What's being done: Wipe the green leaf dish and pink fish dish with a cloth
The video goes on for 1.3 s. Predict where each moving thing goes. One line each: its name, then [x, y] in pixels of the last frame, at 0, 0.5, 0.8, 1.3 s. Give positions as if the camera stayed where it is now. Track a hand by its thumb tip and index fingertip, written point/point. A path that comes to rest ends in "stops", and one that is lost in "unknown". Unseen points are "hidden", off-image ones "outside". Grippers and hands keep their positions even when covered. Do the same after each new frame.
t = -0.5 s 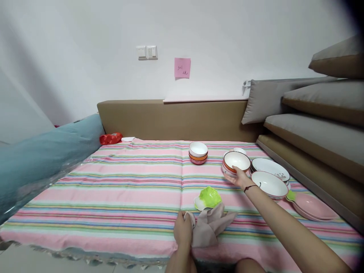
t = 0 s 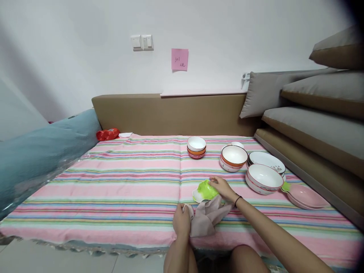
pale gray cloth: [207, 215] [205, 222] [214, 230] [246, 272]
left hand: [185, 206]/[187, 209] [172, 212]/[172, 213] [186, 219]/[183, 213] [234, 249]/[233, 246]
right hand: [209, 182]/[209, 179] [234, 213]/[234, 209] [244, 221]/[240, 210] [258, 241]/[252, 243]

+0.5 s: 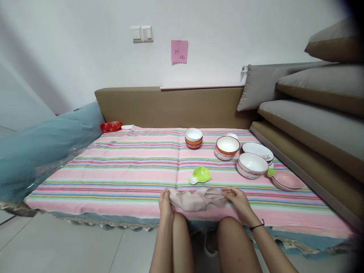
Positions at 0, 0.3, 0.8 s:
pale gray cloth: [197, 199] [203, 203] [218, 220]
left hand: [169, 191]/[169, 192] [179, 194]/[177, 190] [210, 204]/[211, 205]
right hand: [222, 192]/[223, 190] [228, 196]/[226, 189] [229, 201]/[225, 203]

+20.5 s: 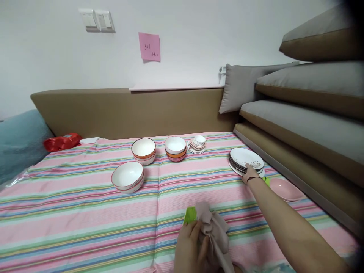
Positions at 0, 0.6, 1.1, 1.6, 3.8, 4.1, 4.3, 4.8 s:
green leaf dish: [191, 216] [190, 224] stops
stack of white floral plates: hidden [246, 160] [243, 163] [221, 170] [164, 179] stops
pink fish dishes with green tails: [286, 190] [286, 190] [286, 190] [286, 190] hidden hidden [176, 204] [129, 217]
left hand: [206, 239]/[205, 223] [233, 172]/[234, 175] [225, 163]/[226, 169] unknown

